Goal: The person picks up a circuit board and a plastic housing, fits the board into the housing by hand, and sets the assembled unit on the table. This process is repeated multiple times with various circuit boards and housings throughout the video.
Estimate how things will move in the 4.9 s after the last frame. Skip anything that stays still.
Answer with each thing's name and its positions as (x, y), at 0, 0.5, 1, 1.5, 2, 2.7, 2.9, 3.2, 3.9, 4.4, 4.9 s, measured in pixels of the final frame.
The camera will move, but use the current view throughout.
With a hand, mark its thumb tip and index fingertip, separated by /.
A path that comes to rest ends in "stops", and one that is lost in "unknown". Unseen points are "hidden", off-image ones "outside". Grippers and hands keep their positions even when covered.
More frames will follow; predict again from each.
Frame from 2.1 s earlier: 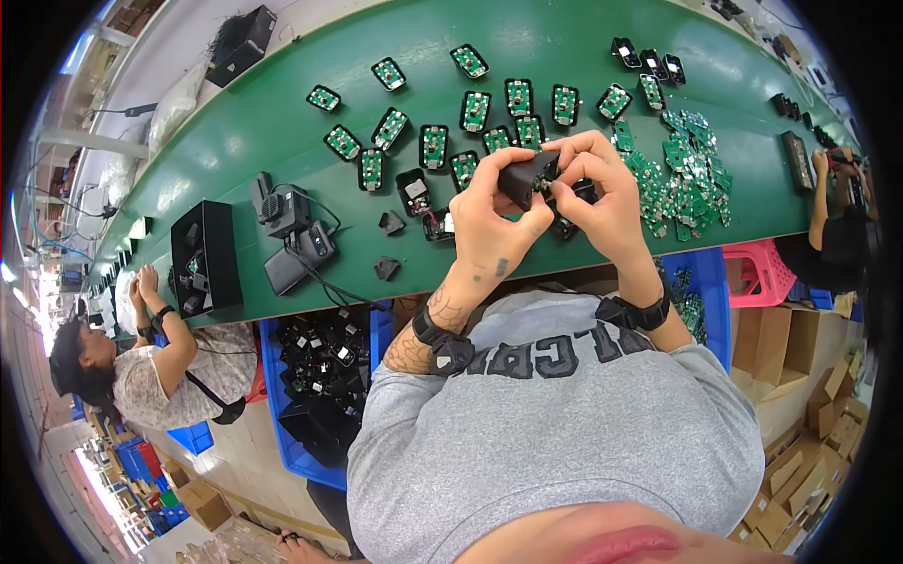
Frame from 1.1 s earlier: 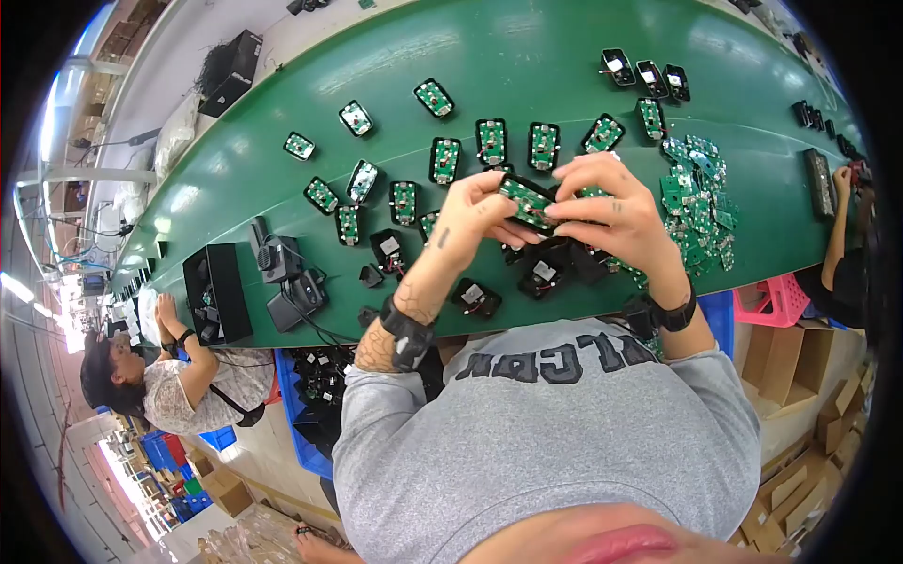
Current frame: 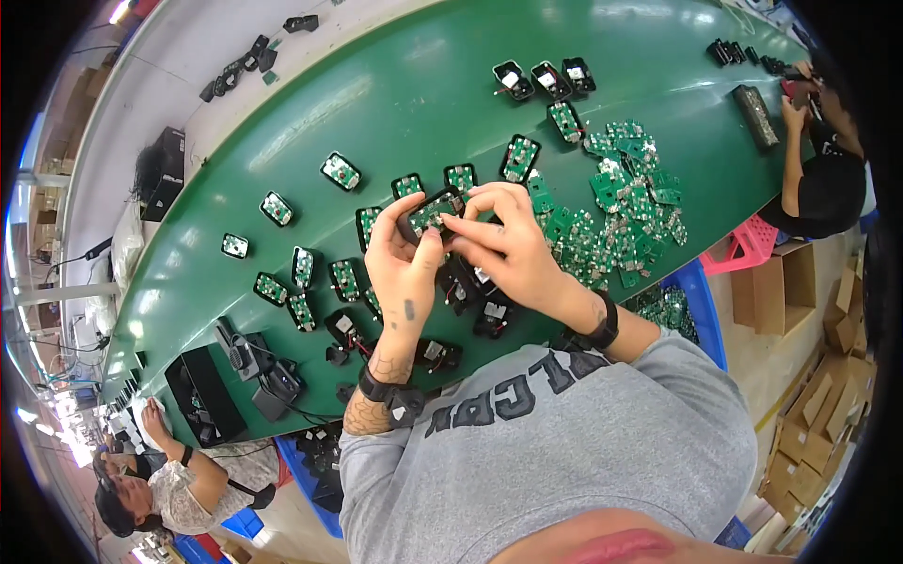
black housing with green circuit board: (432, 216) (509, 215) (405, 127) (385, 156) stops
black plastic housing: (512, 80) (512, 80) (512, 80) (511, 78) (550, 330) (540, 394) (528, 376) (456, 374) (437, 337) (488, 386) (461, 318)
green circuit board: hidden hidden hidden hidden hidden hidden hidden hidden (554, 167) (566, 253) (486, 281)
left hand: (434, 231)/(420, 194) (494, 243)/(498, 184) (384, 134)/(369, 117) (517, 97)/(489, 60) (535, 287)/(514, 205) (529, 344)/(512, 298) (526, 357)/(492, 298) (479, 369)/(435, 295) (464, 349)/(429, 284) (514, 348)/(469, 275) (508, 314)/(458, 238)
right hand: (461, 248)/(452, 227) (517, 227)/(508, 195) (619, 136)/(617, 123) (610, 134)/(622, 123) (621, 158)/(618, 139) (533, 360)/(541, 348) (552, 336)/(559, 330) (568, 223)/(569, 195) (550, 179)/(556, 154) (589, 261)/(581, 242) (522, 298)/(508, 289)

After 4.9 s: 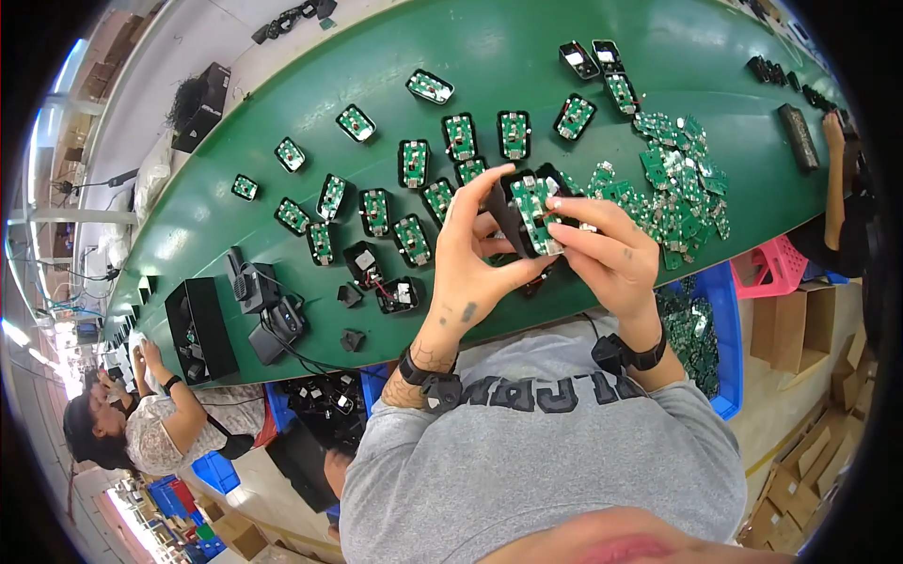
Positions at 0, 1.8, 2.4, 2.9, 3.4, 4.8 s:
black plastic housing: (516, 214) (544, 215) (528, 218) (535, 227) (538, 226) (556, 170)
green circuit board: (535, 214) (544, 216) (541, 225) (552, 233) (548, 233) (567, 169)
left hand: (552, 259)/(509, 166) (566, 249)/(536, 178) (541, 242)/(517, 202) (551, 250)/(532, 211) (547, 249)/(538, 204) (561, 179)/(545, 145)
right hand: (570, 242)/(559, 224) (566, 219)/(558, 205) (562, 240)/(566, 236) (568, 241)/(573, 235) (567, 249)/(574, 234) (579, 219)/(577, 191)

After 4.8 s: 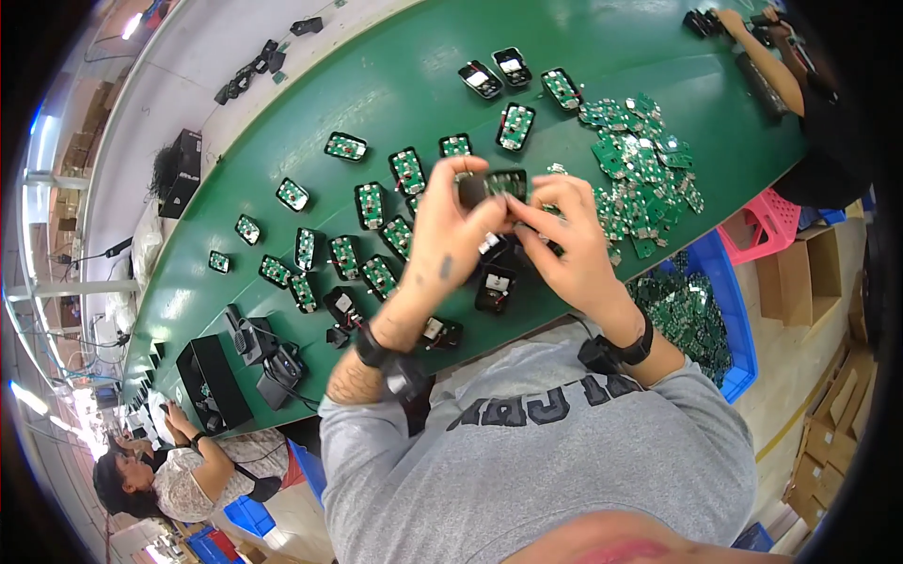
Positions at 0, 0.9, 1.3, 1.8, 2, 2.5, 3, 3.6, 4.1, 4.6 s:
black plastic housing: (491, 189) (374, 123) stops
green circuit board: (504, 185) (374, 121) stops
black plastic housing: (480, 79) (458, 73) (476, 198) (481, 257) (474, 253) (465, 250) (470, 247) (482, 254) (492, 245) (507, 247)
green circuit board: hidden hidden (558, 179) (555, 183) (556, 183) (562, 173) (562, 172) (512, 236) (503, 243) (516, 250)
left hand: (499, 195)/(480, 164) (479, 93)/(442, 59) (494, 229)/(457, 154) (507, 291)/(460, 221) (501, 290)/(485, 243) (491, 283)/(481, 244) (497, 282)/(491, 244) (507, 288)/(501, 248) (516, 280)/(485, 201) (523, 276)/(496, 202)
right hand: (525, 231)/(515, 205) (555, 197)/(565, 165) (552, 198)/(558, 152) (551, 202)/(560, 164) (549, 201)/(562, 164) (553, 186)/(559, 163) (575, 198)/(581, 176) (537, 274)/(519, 231) (534, 278)/(512, 245) (533, 243)/(516, 206)

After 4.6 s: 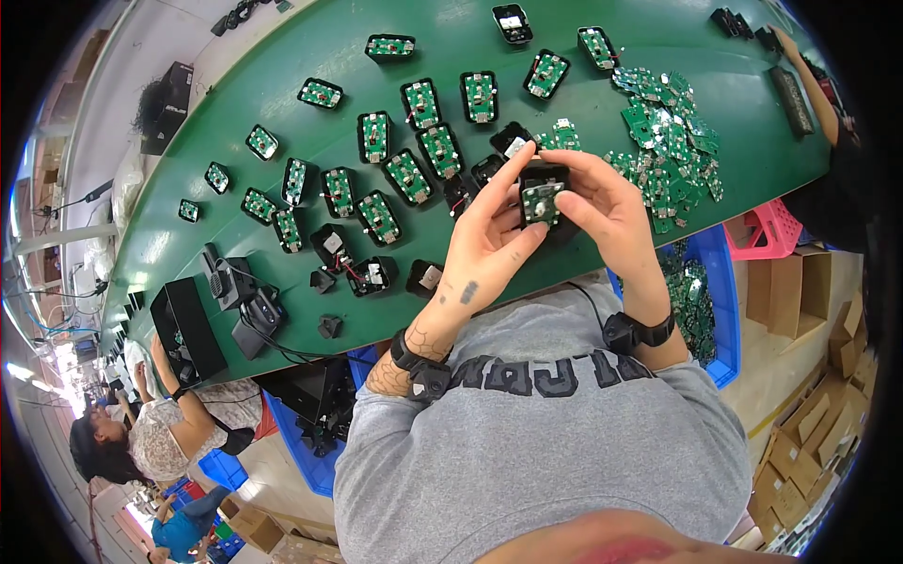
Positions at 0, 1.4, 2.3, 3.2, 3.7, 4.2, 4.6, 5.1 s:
black plastic housing: (542, 195) (535, 179) (524, 188) (526, 198) (537, 194) (518, 153) (418, 53) (421, 52)
green circuit board: (542, 202) (538, 184) (542, 194) (537, 202) (545, 194) (521, 151) (418, 51) (421, 51)
black plastic housing: (512, 24) (512, 24) (512, 24) (512, 24) (512, 24) (512, 24) (512, 24) (474, 38)
left hand: (545, 231)/(526, 146) (554, 212)/(519, 143) (534, 210)/(523, 161) (530, 218)/(526, 175) (541, 209)/(536, 167) (515, 173)/(501, 131) (412, 50)/(406, 39) (469, 31)/(459, 18)
right hand: (562, 197)/(547, 155) (550, 197)/(556, 181) (558, 204)/(564, 203) (549, 216)/(567, 201) (568, 209)/(570, 195) (544, 204)/(534, 168) (638, 126)/(642, 107) (601, 135)/(599, 107)

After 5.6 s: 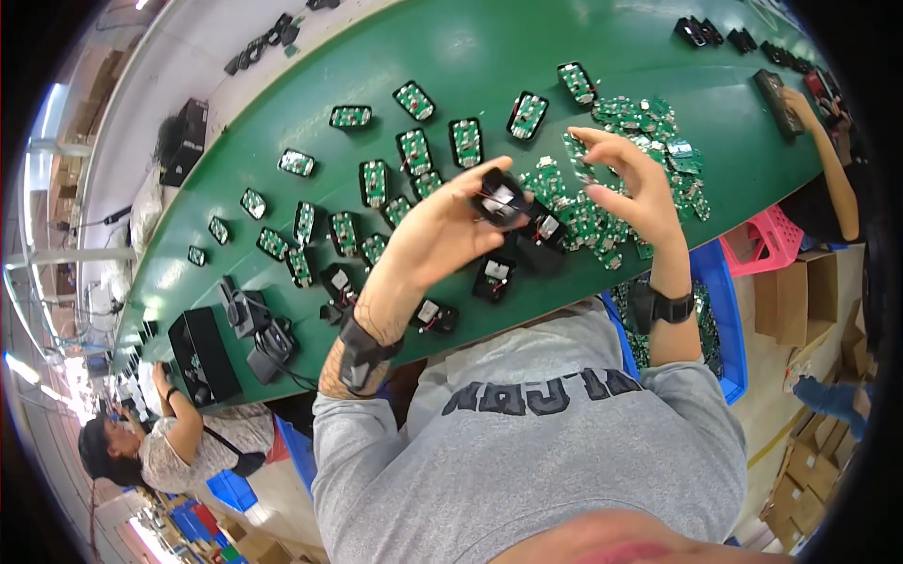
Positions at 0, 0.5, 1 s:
black plastic housing: (499, 199) (516, 250) (521, 251)
green circuit board: (580, 159) (551, 254) (535, 247)
left hand: (471, 170)/(506, 160) (517, 239)/(529, 211) (516, 236)/(531, 207)
right hand: (589, 193)/(584, 162) (574, 297)/(570, 253) (565, 282)/(547, 258)

